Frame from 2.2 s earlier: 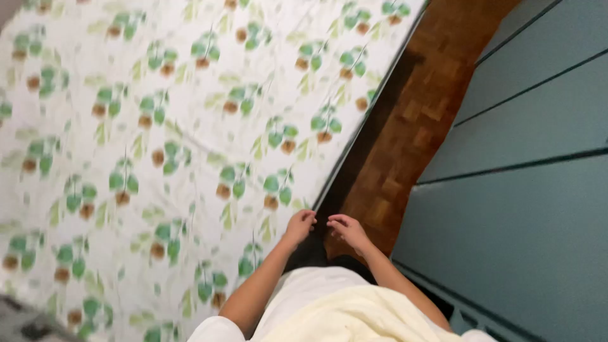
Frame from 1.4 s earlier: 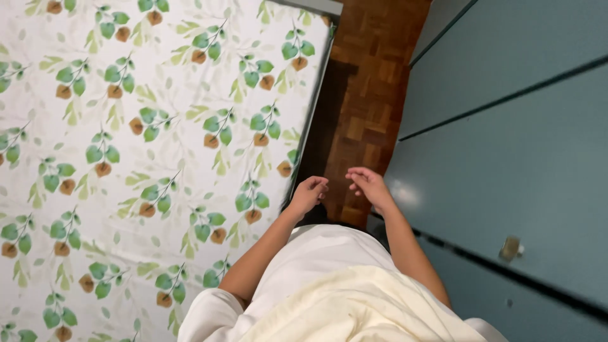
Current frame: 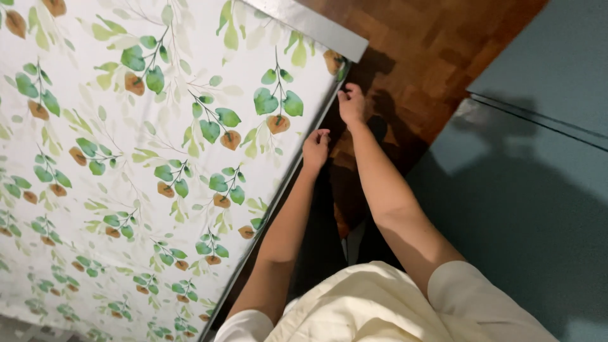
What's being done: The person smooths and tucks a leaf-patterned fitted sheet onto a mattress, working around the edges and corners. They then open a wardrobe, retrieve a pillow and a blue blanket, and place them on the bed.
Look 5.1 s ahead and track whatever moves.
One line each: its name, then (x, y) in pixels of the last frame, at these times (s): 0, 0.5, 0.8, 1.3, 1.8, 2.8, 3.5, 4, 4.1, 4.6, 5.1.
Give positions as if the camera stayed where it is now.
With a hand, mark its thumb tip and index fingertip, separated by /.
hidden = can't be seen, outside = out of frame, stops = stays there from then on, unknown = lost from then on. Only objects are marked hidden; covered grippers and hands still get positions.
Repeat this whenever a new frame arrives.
leaf-patterned fitted sheet: (147, 152) (183, 153) (181, 157) (183, 161) (181, 156) (136, 175) stops
left hand: (324, 134)/(328, 132) (327, 126)/(331, 121) (337, 119)/(329, 102) (342, 129)/(329, 106) (343, 131)/(335, 123) (333, 123)/(332, 115) (326, 71)/(325, 61) outside outside outside outside
right hand: (340, 92)/(347, 86) (342, 78)/(343, 78) (345, 77)/(342, 78) (346, 82)/(344, 79) (328, 84)/(341, 85) (351, 79)/(355, 77) (323, 54)/(318, 50) outside outside outside outside

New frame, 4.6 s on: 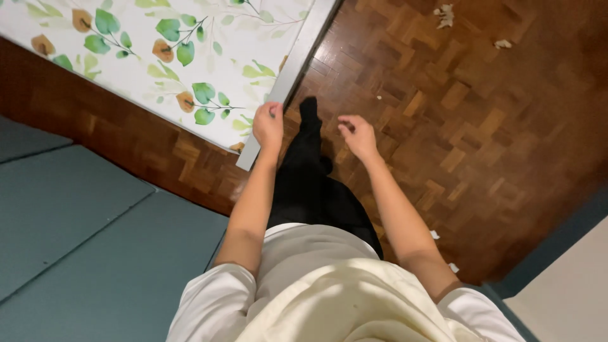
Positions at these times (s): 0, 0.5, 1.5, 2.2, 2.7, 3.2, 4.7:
leaf-patterned fitted sheet: (176, 57) (176, 57) (214, 65) (210, 67) (212, 67) (212, 63) (228, 17)
left hand: (281, 107)/(277, 107) (295, 48)/(291, 48) (299, 45)/(297, 49) (315, 65)/(305, 58) (306, 61)/(304, 52) (311, 37)/(304, 46) outside
right hand: (341, 128)/(339, 120) (312, 42)/(309, 35) (299, 30)/(299, 29) (303, 39)/(304, 38) (303, 37)/(305, 37) (309, 33)/(303, 25) outside

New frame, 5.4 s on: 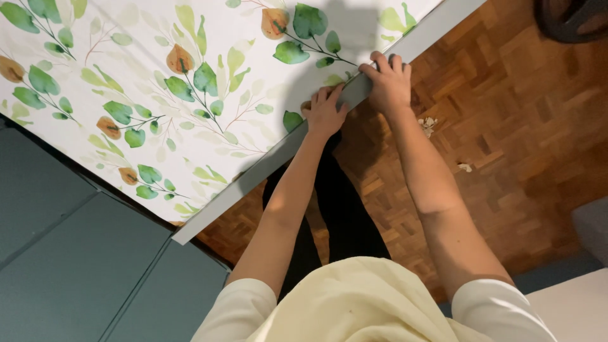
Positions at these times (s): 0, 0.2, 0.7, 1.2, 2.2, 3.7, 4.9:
leaf-patterned fitted sheet: (195, 90) (196, 91) (197, 85) (198, 66) (203, 50) outside outside
left hand: (346, 107)/(342, 85) (354, 98)/(342, 86) (361, 88)/(343, 87) (339, 87)/(333, 77) (345, 81)/(344, 65) (397, 32)/(398, 14) outside
right hand: (372, 81)/(364, 67) (364, 71)/(363, 67) (366, 67)/(369, 63) (371, 72)/(364, 73) (370, 80)/(360, 70) outside outside

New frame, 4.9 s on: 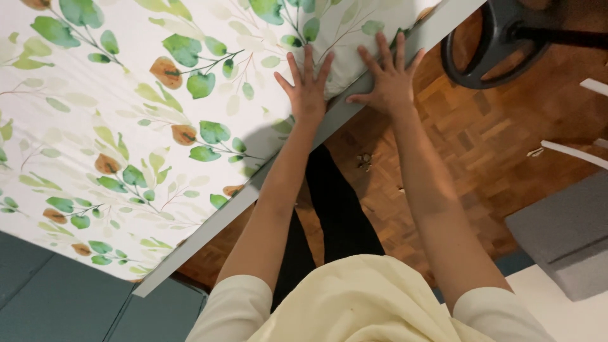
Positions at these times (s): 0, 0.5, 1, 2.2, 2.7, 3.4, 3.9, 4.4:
leaf-patterned fitted sheet: (171, 119) (170, 110) (177, 108) (177, 72) (169, 61) (212, 37) (222, 38) (219, 44)
left hand: (308, 83)/(331, 54) (320, 99)/(334, 57) (341, 80)/(336, 44) (366, 39)/(369, 28) (384, 49)/(371, 27) (396, 11)/outside (413, 3)/outside (409, 4)/outside
right hand: (347, 103)/(360, 46) (347, 104)/(359, 47) (350, 102)/(361, 44) (392, 56)/outside (402, 46)/outside (407, 45)/outside (412, 35)/outside (418, 37)/outside

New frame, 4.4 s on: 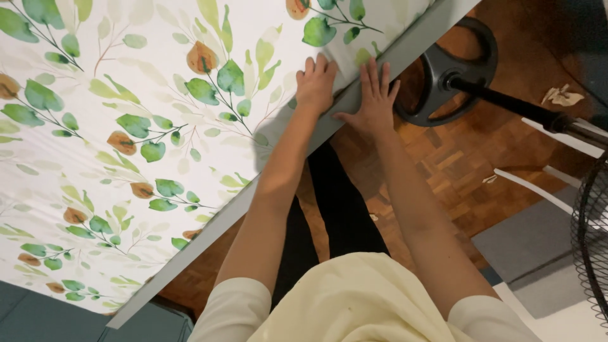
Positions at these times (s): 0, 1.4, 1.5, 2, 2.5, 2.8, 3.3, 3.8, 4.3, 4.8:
leaf-patterned fitted sheet: (157, 128) (180, 108) (185, 106) (183, 112) (182, 110) (181, 116) (174, 125) (169, 135) (138, 90) (138, 90)
left hand: (324, 86)/(330, 68) (353, 47)/(353, 42) (354, 42)/(357, 38) (355, 69)/(353, 41) (352, 60)/(354, 39) (339, 84)/(349, 58) (334, 90)/(342, 65) (306, 103)/(316, 80) (305, 119)/(315, 102) (304, 129)/(284, 101)
right hand: (331, 116)/(363, 66) (352, 95)/(398, 50) (351, 95)/(397, 49) (349, 97)/(400, 49) (349, 98)/(399, 50) (348, 101)/(400, 52) (346, 98)/(397, 50) (347, 97)/(395, 49) (365, 100)/(398, 45) (356, 108)/(373, 68)

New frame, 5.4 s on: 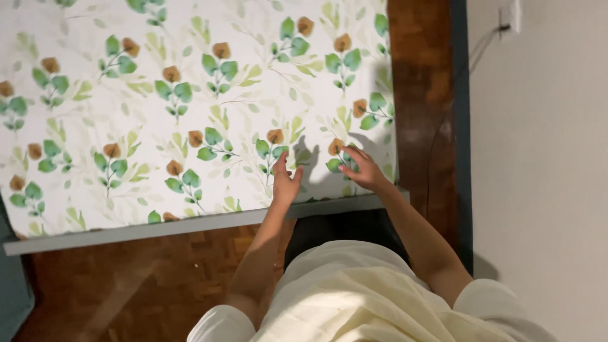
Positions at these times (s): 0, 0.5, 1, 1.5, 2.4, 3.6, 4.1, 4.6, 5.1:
left hand: (302, 168)/(286, 152) (292, 167)/(277, 150) (296, 160)/(281, 145) (321, 112)/(300, 105) (429, 47)/(404, 45) (531, 27)/(521, 16) (477, 49)/(468, 44) (419, 27)/(412, 22) outside
right hand: (339, 171)/(342, 149) (309, 170)/(310, 144) (308, 165)/(307, 140) (347, 113)/(336, 89) (451, 52)/(433, 31) (551, 20)/outside (494, 39)/(483, 30) (439, 12)/(420, 11) outside

